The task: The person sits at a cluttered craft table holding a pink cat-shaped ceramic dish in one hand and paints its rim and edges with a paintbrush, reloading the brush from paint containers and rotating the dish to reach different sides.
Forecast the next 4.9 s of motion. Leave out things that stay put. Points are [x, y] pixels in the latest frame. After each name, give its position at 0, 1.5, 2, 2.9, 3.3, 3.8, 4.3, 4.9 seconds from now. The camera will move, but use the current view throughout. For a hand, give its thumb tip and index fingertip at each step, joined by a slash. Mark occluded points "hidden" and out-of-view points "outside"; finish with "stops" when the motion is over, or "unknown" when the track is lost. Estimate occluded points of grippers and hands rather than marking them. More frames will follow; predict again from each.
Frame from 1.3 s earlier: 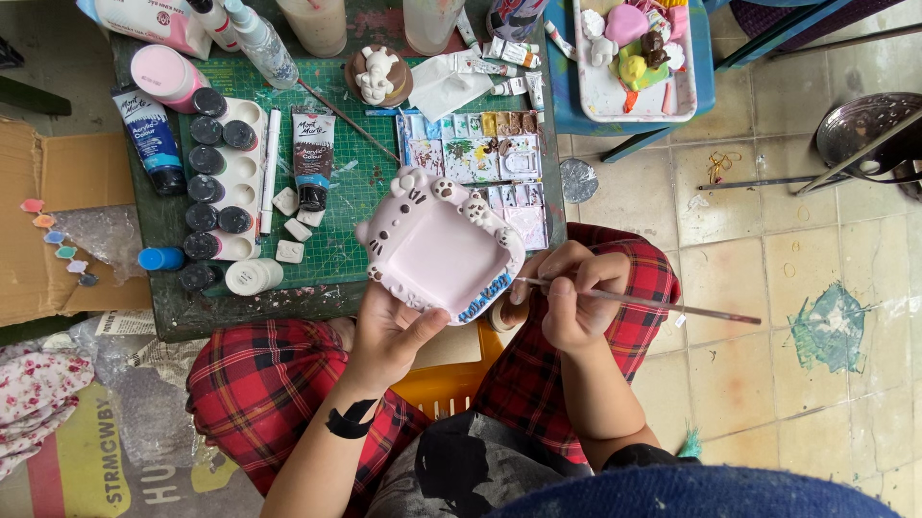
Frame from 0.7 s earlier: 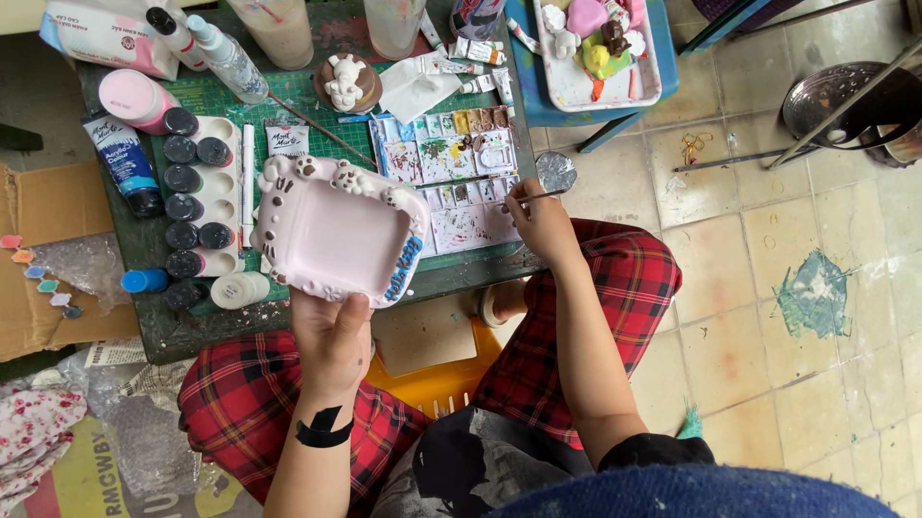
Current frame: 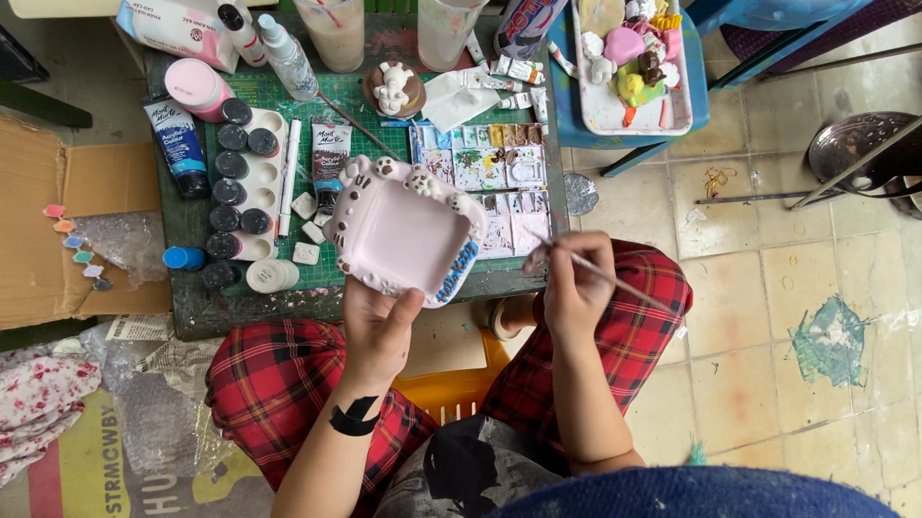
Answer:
pink cat-shaped ceramic dish: [406, 235] [424, 258] [424, 263] stops
long brown paintbrush: [605, 275] [601, 311] [599, 315] [589, 315] [583, 320] [583, 317] [582, 325] [581, 328]
left hand: [417, 295]/[391, 234] [433, 324]/[414, 263] [430, 329]/[418, 272] [428, 330]/[414, 275] [428, 332]/[419, 282] [430, 331]/[421, 282] [429, 330]/[419, 278] [427, 333]/[413, 277]
right hand: [557, 247]/[563, 244] [550, 299]/[540, 296] [545, 303]/[536, 300] [552, 305]/[539, 298] [543, 309]/[538, 298] [541, 306]/[537, 293] [537, 314]/[541, 299] [534, 312]/[537, 298]

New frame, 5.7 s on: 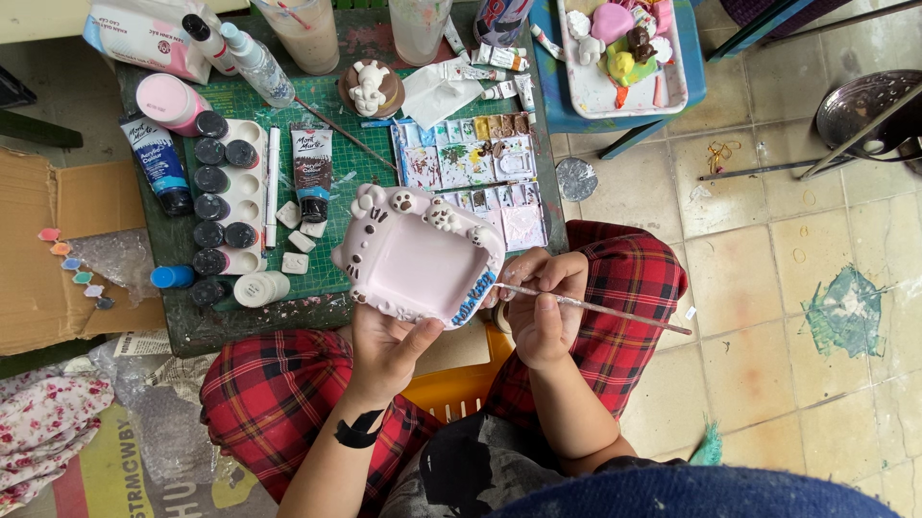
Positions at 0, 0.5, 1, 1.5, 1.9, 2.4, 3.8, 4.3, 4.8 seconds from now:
pink cat-shaped ceramic dish: [421, 256] [420, 260] [421, 262] [418, 263] [416, 263] [415, 262] [408, 260] [373, 247] [340, 234]
long brown paintbrush: [592, 307] [591, 305] [590, 305] [589, 308] [589, 306] [588, 305] [614, 259] [581, 210] [562, 204]
left hand: [434, 325]/[416, 271] [433, 329]/[418, 275] [434, 331]/[423, 280] [433, 332]/[422, 281] [432, 330]/[421, 280] [430, 329]/[415, 276] [423, 325]/[409, 276] [397, 305]/[369, 255] [371, 290]/[333, 239]
right hand: [544, 295]/[548, 281] [550, 295]/[547, 285] [545, 295]/[543, 283] [544, 294]/[542, 284] [543, 294]/[541, 284] [541, 296]/[538, 286] [584, 233]/[581, 229] [547, 198]/[548, 201] [526, 205]/[537, 205]

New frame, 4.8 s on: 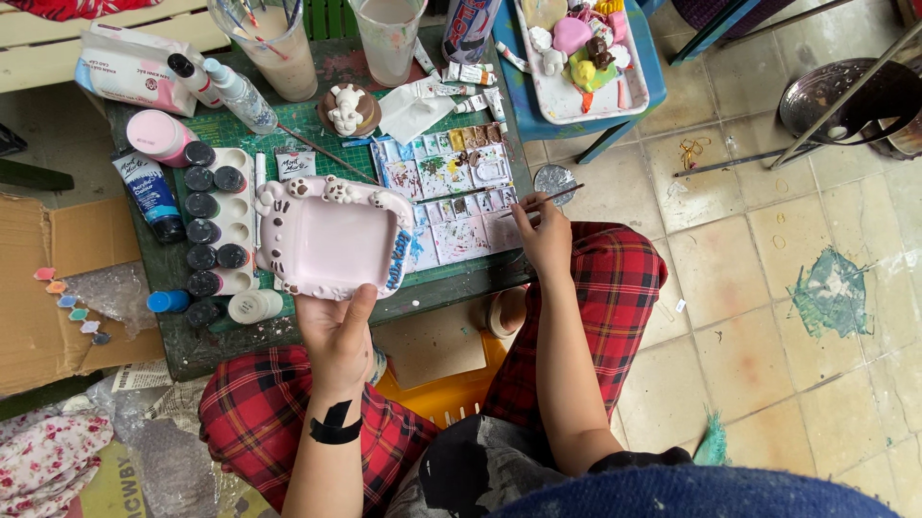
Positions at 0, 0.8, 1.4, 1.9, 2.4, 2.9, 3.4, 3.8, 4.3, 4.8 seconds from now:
pink cat-shaped ceramic dish: [336, 239] [384, 240] [403, 255] [402, 261] [403, 260] [401, 262] stops
long brown paintbrush: [546, 199] [587, 188] [551, 203] [548, 236] [542, 230] [540, 233] stops
left hand: [369, 290]/[330, 245] [397, 296]/[374, 241] [392, 302]/[385, 244] [392, 309]/[385, 248] [395, 312]/[387, 251] [396, 314]/[386, 253] stops
right hand: [512, 202]/[523, 202] [556, 170]/[545, 168] [482, 244]/[490, 243] [469, 278]/[479, 276] stops

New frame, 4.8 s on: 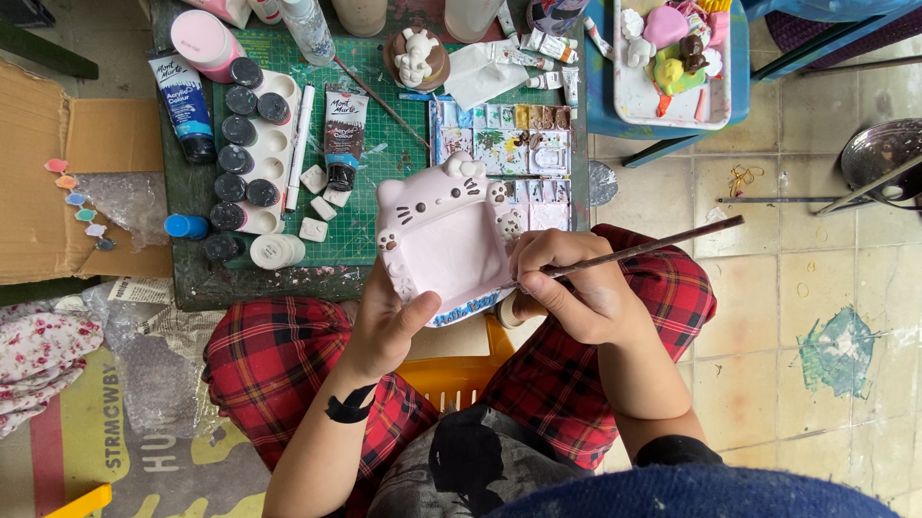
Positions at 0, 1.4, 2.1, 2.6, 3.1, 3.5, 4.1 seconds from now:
left hand: [432, 300]/[429, 231] [432, 301]/[430, 233] [434, 303]/[432, 234] [439, 299]/[436, 230] [445, 303]/[443, 238] stops
right hand: [525, 276]/[531, 280] [533, 274]/[539, 281] [532, 272]/[539, 282] [526, 284]/[535, 288] [516, 291]/[528, 293] [510, 290]/[522, 295] [509, 286]/[521, 291]

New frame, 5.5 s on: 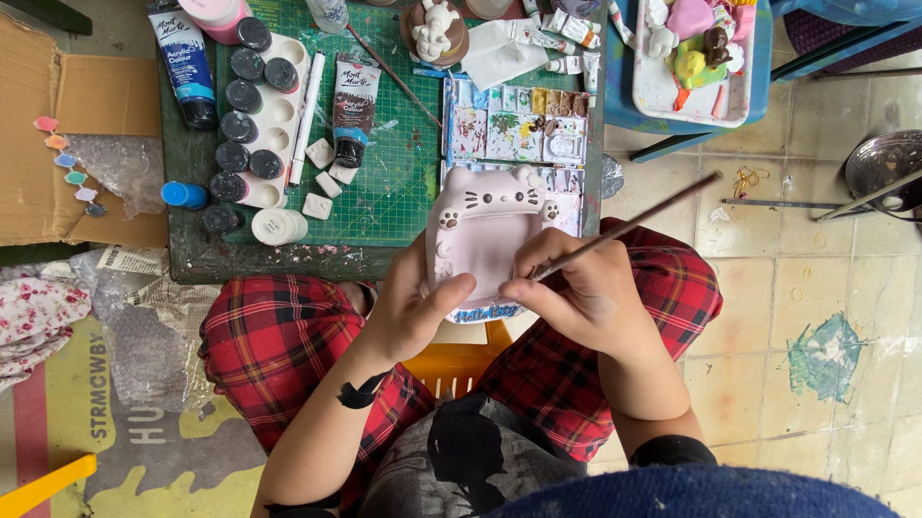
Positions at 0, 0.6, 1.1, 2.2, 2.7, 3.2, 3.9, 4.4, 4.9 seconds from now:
pink cat-shaped ceramic dish: [487, 240] [485, 235] [484, 235] [481, 236] [479, 235] [479, 235] [479, 237] [478, 239] [439, 211]
long brown paintbrush: [617, 232] [565, 208] [564, 209] [572, 210] [558, 212] [555, 213] [566, 216] [580, 214] [605, 346]
left hand: [465, 283]/[475, 228] [470, 282]/[476, 222] [469, 282]/[475, 230] [466, 283]/[472, 238] [464, 282]/[470, 235] [464, 283]/[472, 237] [462, 285]/[471, 235] [457, 278]/[465, 227] [433, 281]/[419, 217]
right hand: [506, 285]/[527, 278] [490, 272]/[506, 276] [489, 272]/[503, 273] [496, 273]/[508, 277] [488, 273]/[502, 277] [488, 273]/[499, 277] [492, 270]/[504, 272] [499, 277]/[513, 279] [567, 327]/[568, 308]

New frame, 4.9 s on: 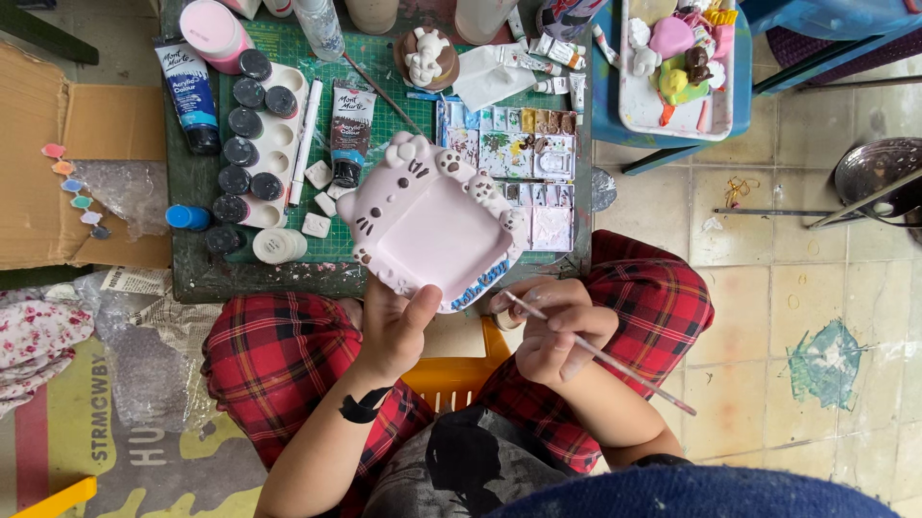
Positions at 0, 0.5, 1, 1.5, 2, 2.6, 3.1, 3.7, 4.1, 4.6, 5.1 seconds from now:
pink cat-shaped ceramic dish: [435, 226] [441, 235] [442, 234] [441, 233] [439, 233] [434, 232] [432, 227] [420, 214] [396, 214] [369, 205] [400, 205]
long brown paintbrush: [599, 353] [606, 351] [606, 351] [608, 352] [610, 332] [608, 322] [655, 276] [610, 185] [613, 206] [591, 202] [599, 196]
left hand: [431, 294]/[416, 232] [445, 307]/[447, 257] [444, 309]/[444, 258] [444, 308]/[448, 260] [443, 303]/[442, 253] [438, 303]/[432, 251] [436, 293]/[434, 244] [429, 276]/[415, 218] [404, 274]/[395, 222] [381, 261]/[371, 211] [415, 263]/[394, 206]
right hand: [562, 334]/[562, 317] [560, 323]/[567, 312] [559, 323]/[563, 312] [557, 324]/[561, 312] [560, 312]/[564, 302] [558, 303]/[560, 291] [624, 257]/[622, 247] [568, 174]/[573, 172] [576, 186]/[580, 185] [547, 207]/[555, 207] [563, 195]/[566, 193]

